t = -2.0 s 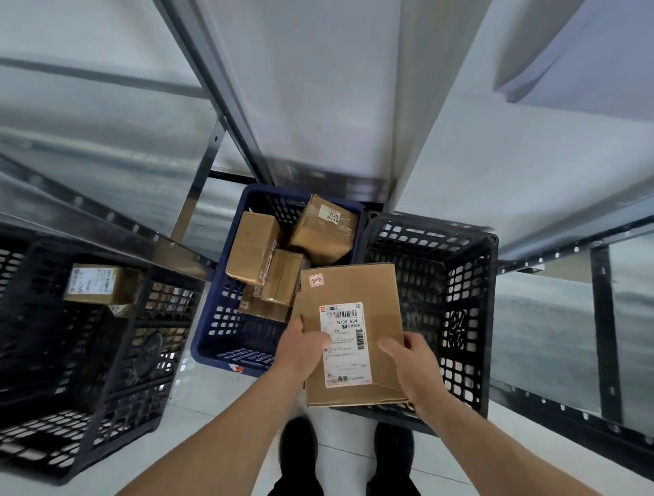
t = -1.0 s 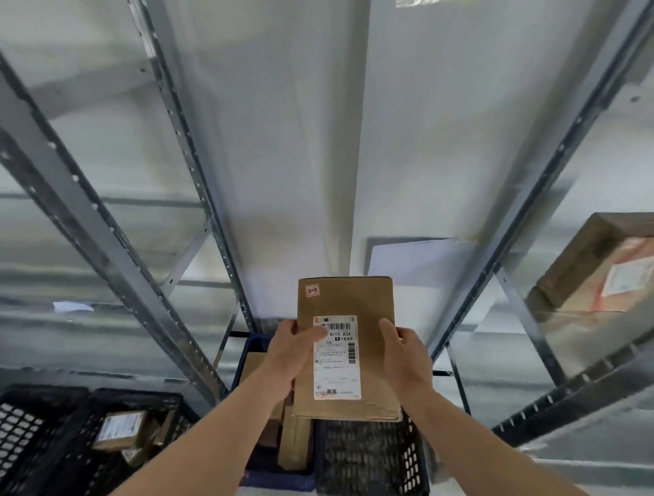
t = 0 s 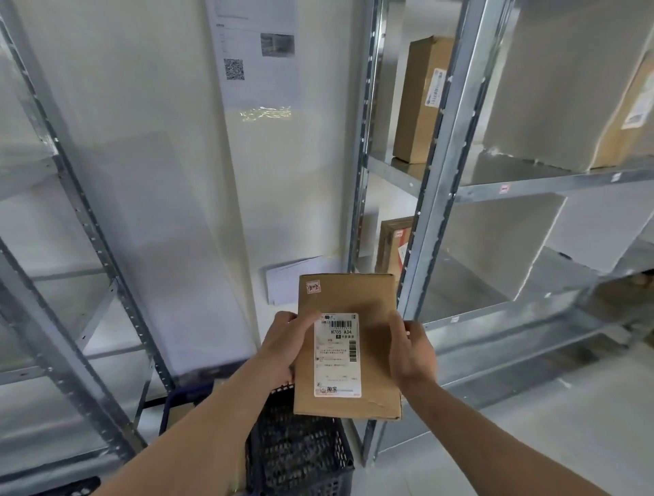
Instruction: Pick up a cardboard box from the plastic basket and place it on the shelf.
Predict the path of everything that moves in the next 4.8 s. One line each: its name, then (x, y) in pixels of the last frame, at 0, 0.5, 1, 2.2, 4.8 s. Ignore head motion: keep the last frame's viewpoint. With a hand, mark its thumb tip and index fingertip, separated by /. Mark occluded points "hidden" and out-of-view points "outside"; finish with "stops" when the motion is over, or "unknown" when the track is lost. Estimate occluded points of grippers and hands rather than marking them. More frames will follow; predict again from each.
large flat cardboard box with white shipping label: (347, 345) (448, 357) (542, 332) (605, 266) hidden
left hand: (323, 310)/(312, 321) (435, 314)/(422, 320) (561, 286)/(534, 288) (612, 232)/(597, 225) unknown
right hand: (394, 312)/(392, 323) (535, 327)/(511, 350) (649, 302)/(615, 319) outside unknown

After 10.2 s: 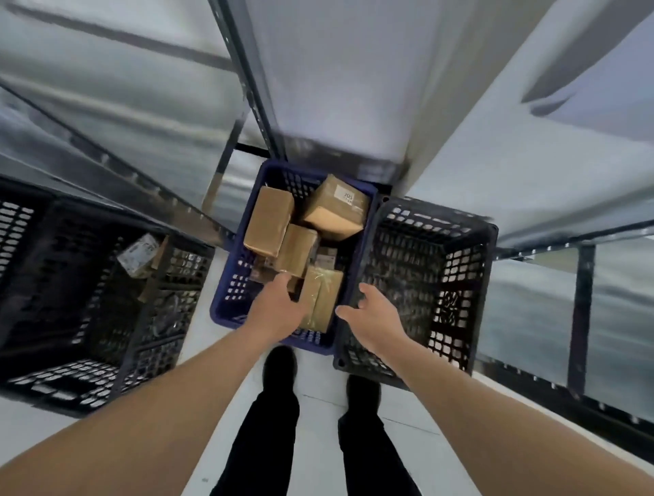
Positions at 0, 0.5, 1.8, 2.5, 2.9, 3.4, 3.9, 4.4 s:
narrow taped cardboard box with pale label: (320, 298) (321, 299) (357, 287) (358, 288) (353, 294) (350, 294) (362, 292) (420, 310)
left hand: (311, 294)/(291, 275) (310, 295)/(300, 278) (346, 274)/(346, 273) (328, 261)/(327, 269) (320, 275)/(329, 276) (343, 289)/(338, 276) (353, 270)/(361, 270) (416, 266)/(439, 275)
right hand: (342, 306)/(361, 284) (318, 297)/(334, 290) (367, 296)/(400, 259) (382, 289)/(395, 293) (371, 305)/(394, 269) (360, 314)/(377, 282) (387, 284)/(383, 288) (565, 267)/(467, 294)

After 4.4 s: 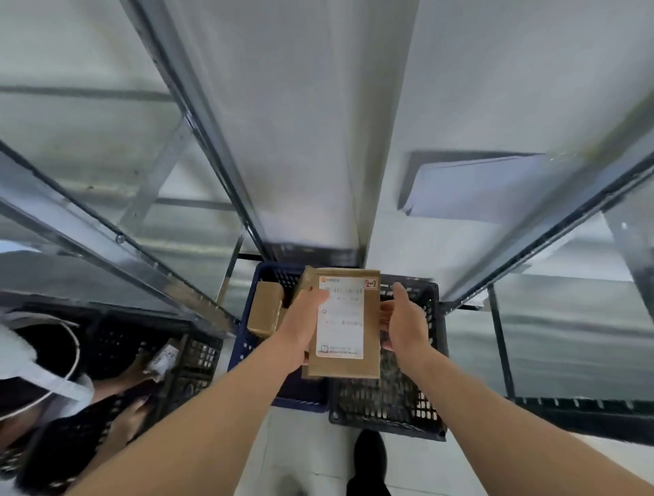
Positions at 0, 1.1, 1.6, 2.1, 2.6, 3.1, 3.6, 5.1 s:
narrow taped cardboard box with pale label: (344, 322) (600, 381) outside outside outside outside outside outside

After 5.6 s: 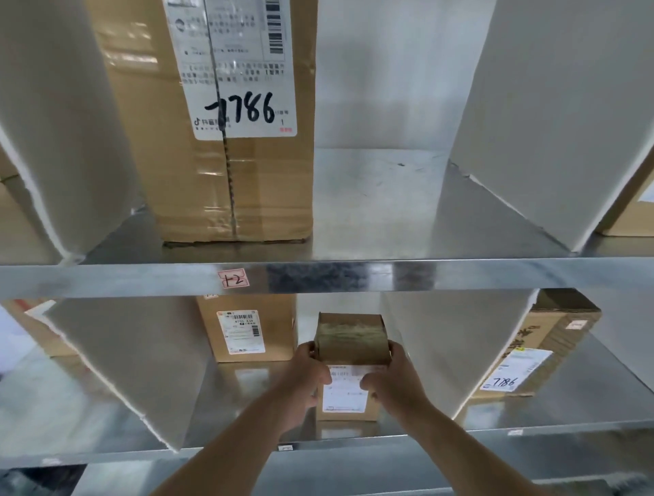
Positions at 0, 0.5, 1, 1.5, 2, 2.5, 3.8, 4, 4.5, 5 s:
narrow taped cardboard box with pale label: (349, 370) (356, 366) (342, 363) (339, 357) (367, 332) (367, 332) hidden hidden hidden hidden
left hand: (324, 386)/(327, 351) (327, 373)/(327, 341) (331, 390)/(341, 357) (321, 398)/(301, 349) (228, 472)/(220, 406) outside outside outside outside outside
right hand: (363, 390)/(370, 350) (362, 376)/(378, 338) (364, 395)/(365, 352) (369, 365)/(382, 333) (274, 415)/(285, 387) outside outside outside outside outside

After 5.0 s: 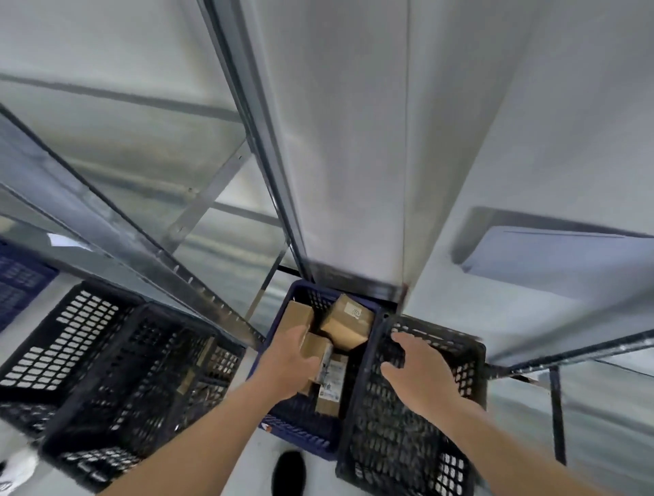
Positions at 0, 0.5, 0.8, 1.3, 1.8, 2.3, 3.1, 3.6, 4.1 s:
small cardboard box with black-marked label: (318, 356) (318, 356) (314, 356) (327, 364) (323, 355) (346, 356) (363, 373) stops
left hand: (315, 357)/(304, 326) (314, 368)/(316, 359) (322, 367)/(315, 364) (323, 372)/(322, 361) (328, 346)/(314, 348) (355, 356)/(339, 351) (352, 369)/(356, 362) (342, 358)/(343, 357) (348, 364)/(346, 351)
right hand: (382, 358)/(390, 327) (337, 371)/(345, 355) (325, 367)/(335, 359) (329, 371)/(332, 365) (330, 353)/(332, 350) (348, 357)/(345, 351) (372, 372)/(392, 353) (379, 363)/(389, 372) (370, 380)/(383, 351)

